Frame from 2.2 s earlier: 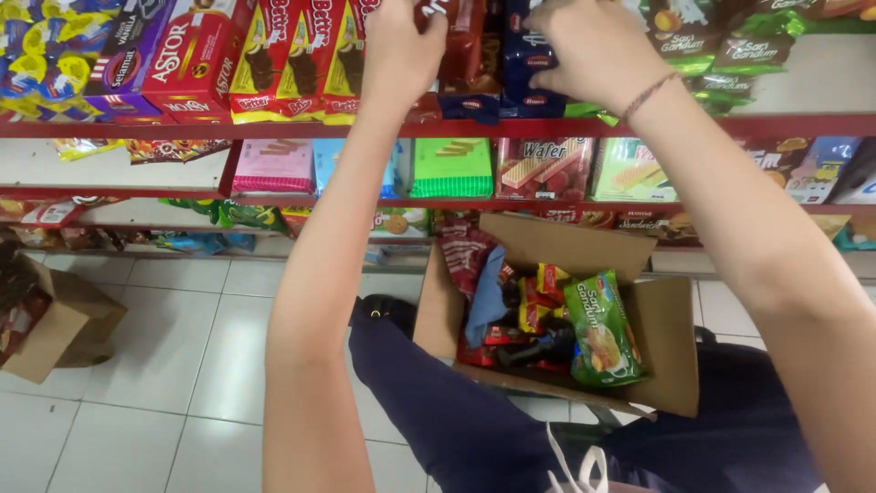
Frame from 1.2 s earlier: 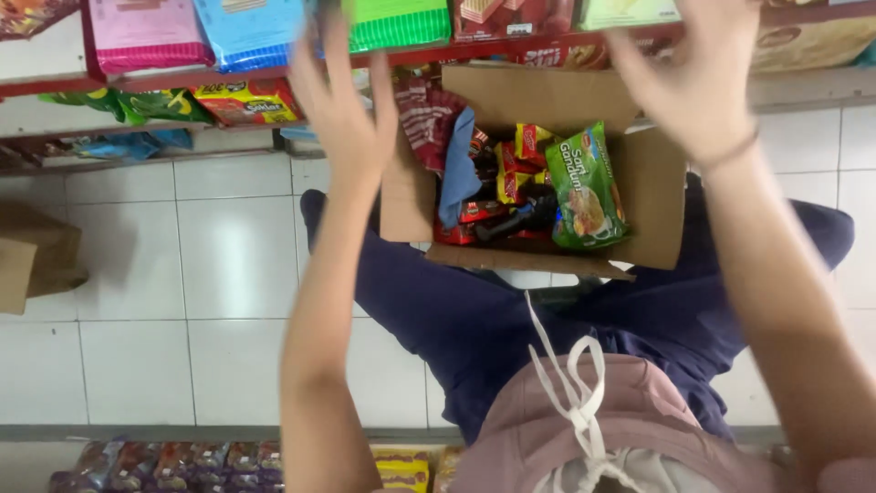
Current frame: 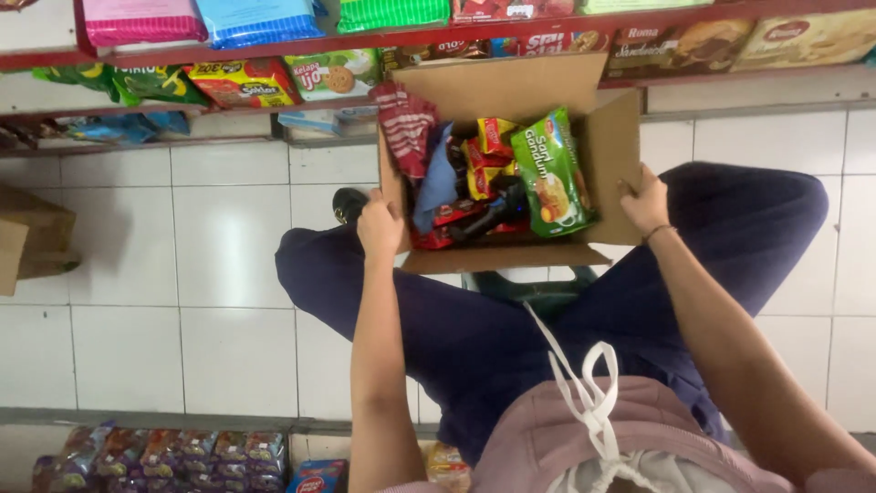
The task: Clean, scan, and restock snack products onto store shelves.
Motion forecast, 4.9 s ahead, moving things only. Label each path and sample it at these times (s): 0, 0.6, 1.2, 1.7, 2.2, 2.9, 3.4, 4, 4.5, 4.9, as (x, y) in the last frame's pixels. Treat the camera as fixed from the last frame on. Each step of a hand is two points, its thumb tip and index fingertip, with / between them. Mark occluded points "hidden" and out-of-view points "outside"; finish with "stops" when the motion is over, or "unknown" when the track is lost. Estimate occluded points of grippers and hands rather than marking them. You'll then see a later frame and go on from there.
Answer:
open cardboard box: (506, 167) (474, 163) (474, 161) (476, 154) (476, 151) (454, 157) (469, 167) stops
green Sari Gandum biscuit pack: (550, 174) (550, 174) (550, 174) (550, 174) (512, 162) (642, 134) (669, 148) (627, 196) (678, 164) (750, 124)
blue cloth: (435, 181) (435, 181) (435, 181) (435, 181) (435, 181) (435, 181) (435, 181) (454, 169) (607, 96) (612, 232)
left hand: (393, 203)/(382, 197) (363, 205)/(351, 197) (367, 202)/(358, 200) (383, 196)/(374, 192) (387, 190)/(356, 175) (466, 276)/(480, 257) (492, 242)/(489, 226) (447, 193)/(443, 178) (556, 217)/(550, 154) (538, 299)/(554, 265)
right hand: (620, 181)/(626, 164) (590, 175)/(592, 161) (548, 253)/(545, 234) (560, 273)/(565, 266) (516, 184)/(537, 162) (688, 163)/(653, 146) (706, 180)/(657, 166) (654, 215)/(620, 195) (587, 221)/(579, 178) (665, 166)/(632, 139)

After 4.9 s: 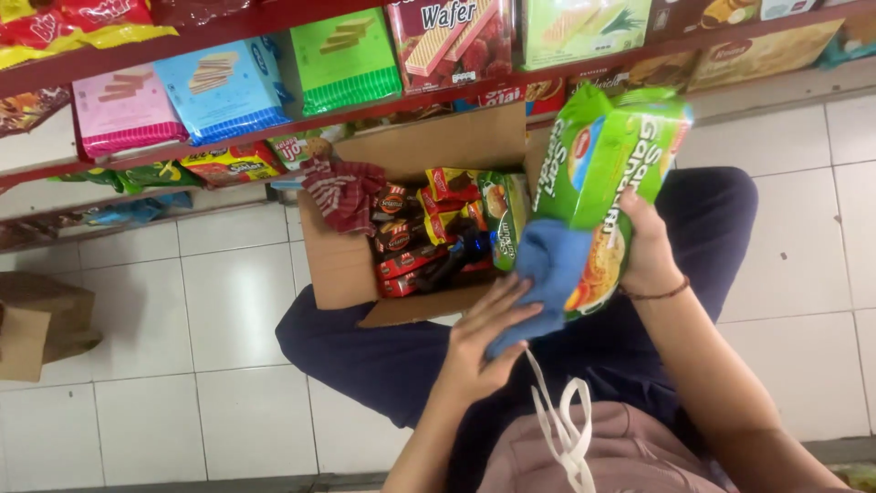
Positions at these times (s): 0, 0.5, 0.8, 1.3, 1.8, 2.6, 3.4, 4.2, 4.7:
green Sari Gandum biscuit pack: (602, 199) (544, 281) (616, 263) (671, 162) (648, 274) (643, 206) (596, 283) (678, 169) (636, 218)
blue cloth: (545, 281) (489, 169) (556, 178) (509, 308) (494, 300) (557, 281) (487, 189) (499, 272) (413, 263)
red striped cloth: (342, 193) (342, 193) (342, 193) (342, 193) (342, 193) (342, 193) (342, 193) (342, 193) (315, 188)
left hand: (523, 335)/(533, 300) (501, 243)/(460, 177) (549, 285)/(552, 217) (475, 339)/(494, 308) (484, 271)/(510, 263) (549, 336)/(559, 295) (516, 299)/(511, 216) (512, 324)/(504, 289) (397, 200)/(359, 161)
right hand: (624, 192)/(592, 169) (553, 299)/(556, 220) (598, 265)/(558, 192) (731, 171)/(653, 110) (690, 249)/(629, 109) (685, 193)/(635, 131) (612, 307)/(589, 204) (826, 131)/(761, 74) (768, 181)/(706, 156)

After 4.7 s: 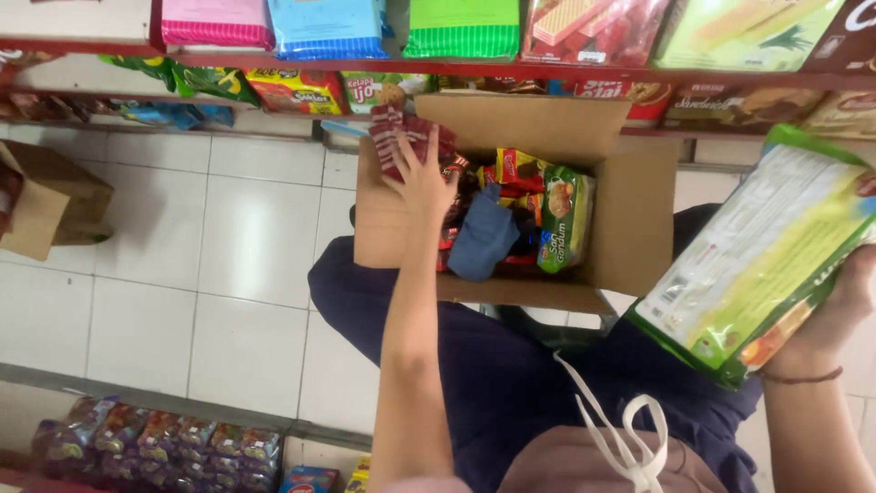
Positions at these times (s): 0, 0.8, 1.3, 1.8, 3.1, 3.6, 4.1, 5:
green Sari Gandum biscuit pack: (756, 253) (642, 224) (637, 263) (732, 162) (633, 216) (623, 282) (707, 227) (703, 258)
red striped cloth: (408, 141) (592, 234) (604, 175) (674, 306) (587, 309) (560, 219) (627, 258) (509, 220)
left hand: (462, 174)/(437, 126) (615, 293)/(581, 208) (618, 235)/(611, 165) (648, 368)/(693, 328) (616, 330)/(601, 300) (586, 226)/(557, 182) (655, 278)/(633, 249) (494, 228)/(499, 184)
right hand: outside/(818, 207) (662, 238)/(611, 204) (672, 237)/(618, 193) (753, 196)/(709, 173) (677, 243)/(671, 172) (668, 293)/(593, 236) (686, 255)/(678, 214) (793, 219)/(725, 189)

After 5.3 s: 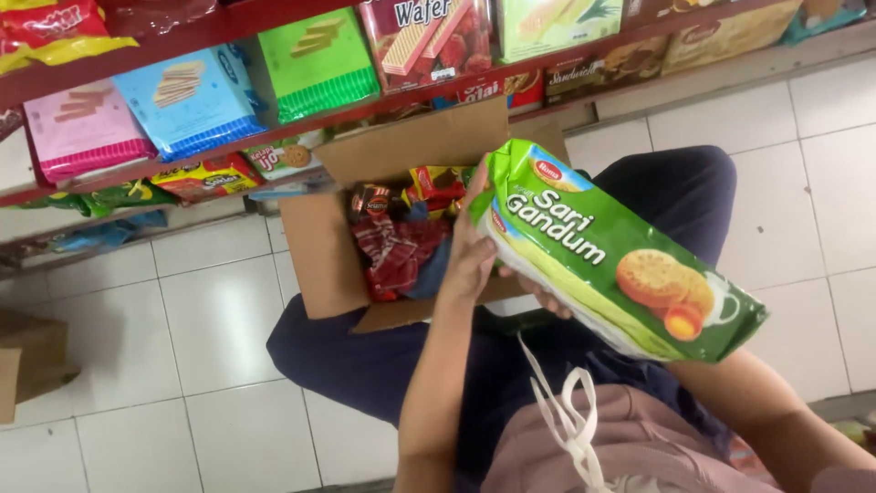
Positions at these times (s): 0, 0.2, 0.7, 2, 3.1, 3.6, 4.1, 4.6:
green Sari Gandum biscuit pack: (609, 253) (590, 239) (561, 201) (629, 172) (646, 176) (612, 188) (649, 155) (616, 258)
black barcode scanner: hidden hidden hidden (494, 245) (422, 236) (427, 266) stops
left hand: (490, 239)/(486, 173) (482, 247)/(480, 193) (445, 223)/(467, 220) (509, 281)/(496, 263) (430, 258)/(407, 234) (610, 251)/(560, 164) (519, 289)/(536, 140) (533, 226)/(517, 165)
right hand: (582, 217)/(525, 250) (614, 204)/(553, 217) (642, 221)/(628, 181) (711, 216)/(694, 159) (703, 225)/(716, 170) (605, 267)/(669, 200) (691, 273)/(727, 159) (733, 286)/(684, 187)

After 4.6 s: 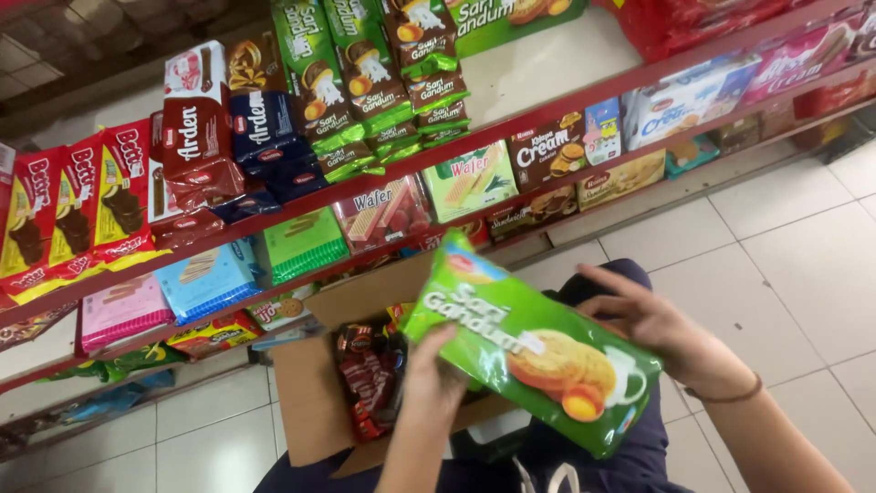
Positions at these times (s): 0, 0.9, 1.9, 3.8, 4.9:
green Sari Gandum biscuit pack: (534, 345) (567, 8) (508, 32) hidden hidden
green Sari Gandum biscuit pack: (449, 338) (449, 338) (449, 338) (449, 338) (464, 313)
left hand: (459, 329)/(451, 282) (502, 51)/outside (545, 311)/(550, 271) outside (487, 338)/(442, 321)
right hand: (619, 355)/(575, 282) (623, 43)/outside (510, 66)/(491, 7) (530, 269)/(536, 246) (505, 338)/(503, 329)

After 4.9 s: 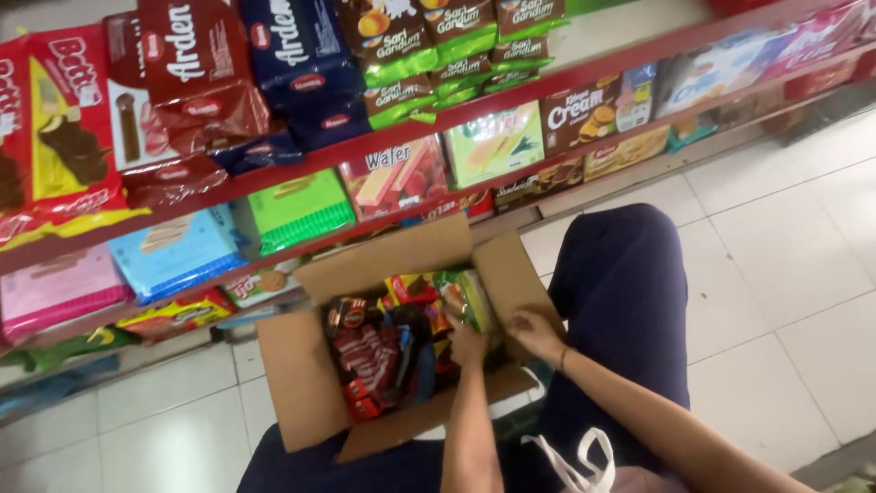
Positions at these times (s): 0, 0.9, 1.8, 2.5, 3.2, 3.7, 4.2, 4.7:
green Sari Gandum biscuit pack: (464, 301) (486, 312) (495, 296) (500, 310) (556, 303) (604, 317) (594, 297) (525, 273)
black barcode scanner: (405, 349) (411, 326) (427, 340) (427, 340) (426, 320) (449, 328) (495, 354) (478, 342)
left hand: (493, 328)/(444, 310) (434, 330)/(405, 325) (307, 378)/(302, 375) (418, 352)/(408, 335) (442, 354)/(416, 329) (482, 363)/(471, 336) (531, 381)/(509, 353) (541, 375)/(504, 344)
right hand: (510, 329)/(507, 320) (500, 333)/(505, 297) (512, 307)/(522, 295) (514, 322)/(523, 291) (602, 261)/(578, 245) (612, 258)/(566, 223) (605, 241)/(562, 232) (624, 272)/(551, 253)

